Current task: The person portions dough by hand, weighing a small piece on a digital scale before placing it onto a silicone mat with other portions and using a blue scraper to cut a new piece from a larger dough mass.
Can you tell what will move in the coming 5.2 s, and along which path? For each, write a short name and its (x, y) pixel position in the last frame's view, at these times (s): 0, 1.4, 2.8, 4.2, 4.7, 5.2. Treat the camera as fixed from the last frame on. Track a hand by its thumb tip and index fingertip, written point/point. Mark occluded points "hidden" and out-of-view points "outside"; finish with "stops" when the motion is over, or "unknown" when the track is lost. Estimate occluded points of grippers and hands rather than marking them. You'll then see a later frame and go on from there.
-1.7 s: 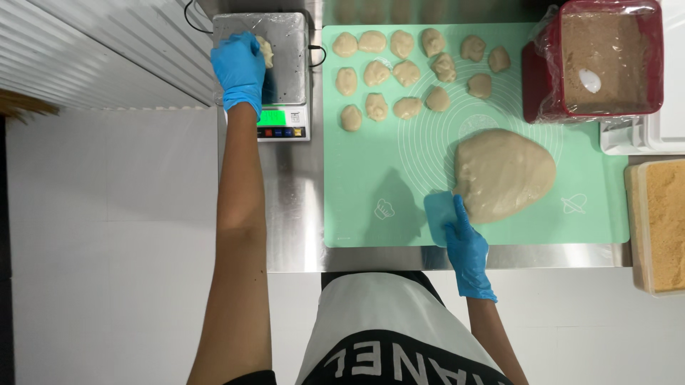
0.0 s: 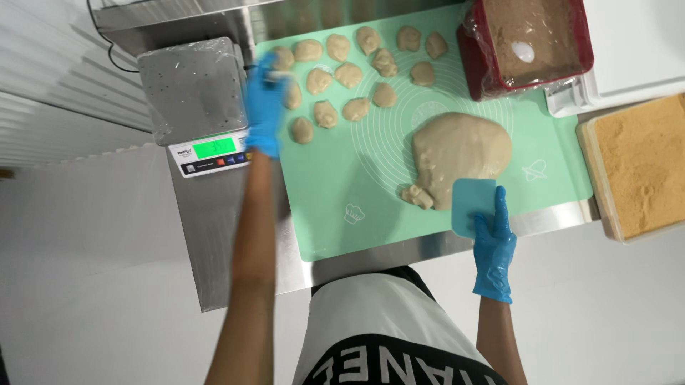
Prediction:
blue dough scraper: (473, 206) (570, 236) (423, 183) (504, 194) (416, 172) (197, 99)
large dough mass: (460, 157) (490, 157) (472, 169) (470, 165) (454, 176) (454, 176)
small dough piece: (278, 73) (416, 101) stops
small dough piece: hidden hidden (412, 198) (186, 92) (186, 92) (180, 106)
left hand: (281, 79)/(274, 64) (480, 189)/(485, 179) (411, 203)/(408, 189) (461, 209)/(429, 172) (232, 146)/(230, 133) (190, 114)/(173, 99)
right hand: (476, 218)/(499, 189) (572, 247)/(581, 228) (429, 191)/(435, 182) (498, 204)/(508, 190) (417, 188)/(423, 152) (226, 113)/(196, 67)

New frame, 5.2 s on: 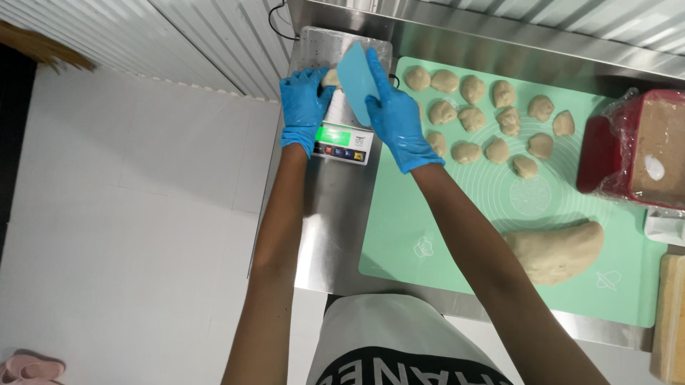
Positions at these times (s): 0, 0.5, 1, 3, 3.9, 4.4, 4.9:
blue dough scraper: (358, 81) (360, 75) (564, 221) (567, 260) (331, 83) (346, 80) (328, 83)
small dough piece: (331, 78) (336, 73) (336, 73) (336, 73) (315, 85) (319, 76) (318, 92)
left hand: (334, 89)/(327, 69) (290, 140)/(282, 125) (518, 241)/(521, 232) (332, 88)/(336, 58) (317, 90)/(312, 83) (294, 100)/(290, 93) (315, 84)/(311, 76)
right hand: (373, 103)/(376, 54) (373, 95)/(374, 51) (557, 242)/(607, 216) (560, 280)/(603, 262) (349, 101)/(341, 58) (361, 101)/(362, 57) (346, 95)/(333, 55)

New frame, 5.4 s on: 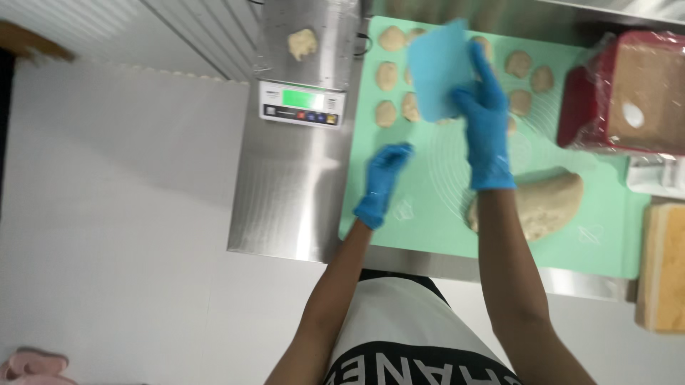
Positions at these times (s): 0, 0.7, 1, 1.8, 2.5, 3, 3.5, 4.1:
blue dough scraper: (441, 71) (603, 237) (589, 220) (589, 230) (503, 213) (462, 213) (549, 238) (536, 235)
small dough piece: (303, 43) (303, 43) (312, 36) (395, 144) stops
small dough piece: hidden hidden hidden hidden (463, 218) (395, 147) (317, 47) (317, 47)
left hand: (400, 154)/(405, 149) (354, 122)/(351, 96) (316, 57)/(304, 23) (452, 194)/(459, 184) (460, 225)/(462, 207) (395, 153)/(396, 135) (445, 148)/(451, 128) (488, 215)/(496, 202)
right hand: (457, 96)/(476, 48) (606, 258)/(640, 237) (591, 242)/(625, 219) (587, 243)/(598, 224) (507, 224)/(515, 214) (465, 224)/(475, 207) (546, 246)/(557, 233) (535, 247)/(544, 235)

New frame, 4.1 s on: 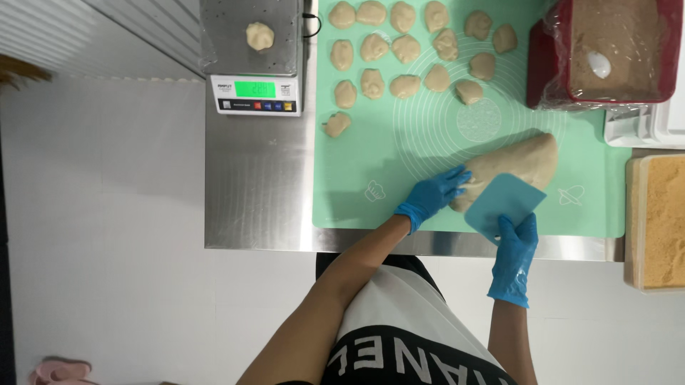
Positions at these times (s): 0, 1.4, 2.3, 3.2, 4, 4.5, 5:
blue dough scraper: (503, 207) (442, 187) (525, 212) (544, 217) (464, 166) (452, 180) (439, 184)
small dough piece: (259, 36) (274, 36) (378, 133) stops
small dough piece: hidden hidden hidden hidden hidden (437, 195) (267, 47)
left hand: (459, 191)/(466, 177) (267, 39)/(262, 31) (366, 111)/(365, 84) (361, 130)/(357, 116) (450, 184)/(446, 166) (430, 201)/(435, 183) (284, 63)/(268, 43)
right hand: (503, 219)/(511, 206) (450, 200)/(467, 172) (524, 227)/(556, 199) (539, 231)/(566, 205) (463, 178)/(471, 162) (455, 192)/(465, 179) (443, 197)/(456, 176)

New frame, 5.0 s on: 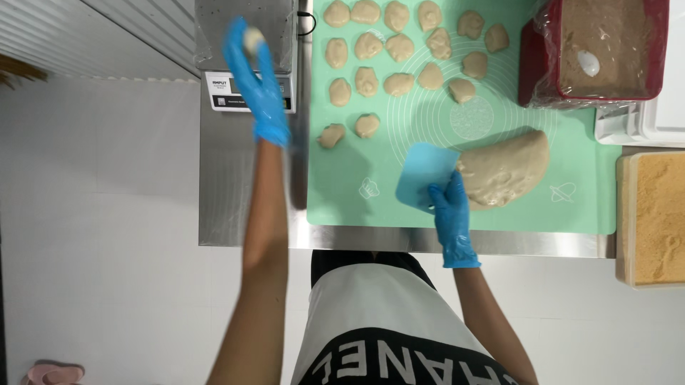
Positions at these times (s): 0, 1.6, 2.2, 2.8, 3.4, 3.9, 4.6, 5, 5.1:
blue dough scraper: (427, 176) (471, 181) (496, 211) (475, 169) (495, 177) (465, 198) (475, 196) (447, 169) (440, 163)
small dough piece: (253, 42) (231, 8) (339, 142) (330, 178) stops
small dough piece: hidden hidden hidden hidden (457, 200) (391, 133) (250, 46) stops
left hand: (269, 57)/(253, 38) (267, 90)/(261, 66) (333, 135)/(331, 123) (424, 174)/(425, 158) (448, 191)/(450, 178) (386, 129)/(386, 123) (213, 106)/(217, 99) (178, 117)/(186, 108) (175, 118)/(183, 109)
right hand: (431, 189)/(443, 168) (477, 195)/(477, 179) (499, 224)/(501, 208) (488, 178)/(492, 169) (496, 183)/(505, 176) (466, 201)/(474, 194) (478, 203)/(480, 188) (447, 185)/(450, 164) (440, 177)/(446, 155)

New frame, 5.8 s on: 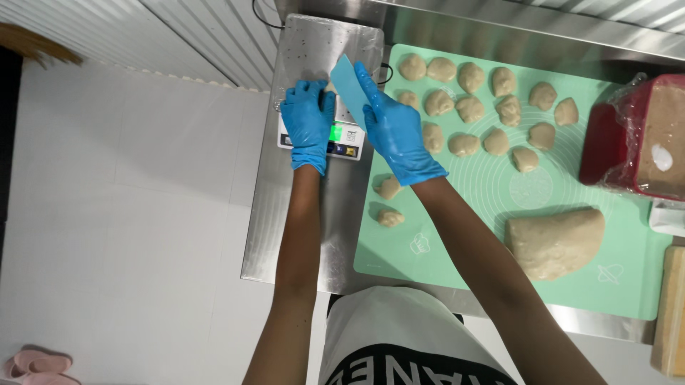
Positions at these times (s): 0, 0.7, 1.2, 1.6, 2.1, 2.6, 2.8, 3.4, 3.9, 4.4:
blue dough scraper: (350, 91) (541, 179) (559, 221) (434, 163) (333, 82) (412, 105) (539, 141) (580, 201) (556, 180) (605, 208)
small dough piece: (330, 90) (339, 86) (339, 86) (339, 86) (312, 79) (328, 75) stops
left hand: (333, 94)/(324, 84) (477, 224)/(478, 219) (436, 211)/(438, 203) (298, 131)/(296, 111) (310, 89)/(306, 79) (315, 142)/(315, 134) (453, 203)/(451, 197) (467, 223)/(466, 220) (430, 168)/(430, 162) (418, 176)/(426, 162)
right hand: (370, 114)/(361, 69) (543, 198)/(574, 160) (569, 240)/(593, 209) (453, 180)/(461, 144) (350, 100)/(347, 58) (423, 124)/(438, 84) (541, 167)/(580, 127) (576, 222)/(623, 192) (557, 203)/(603, 169) (599, 230)/(654, 200)

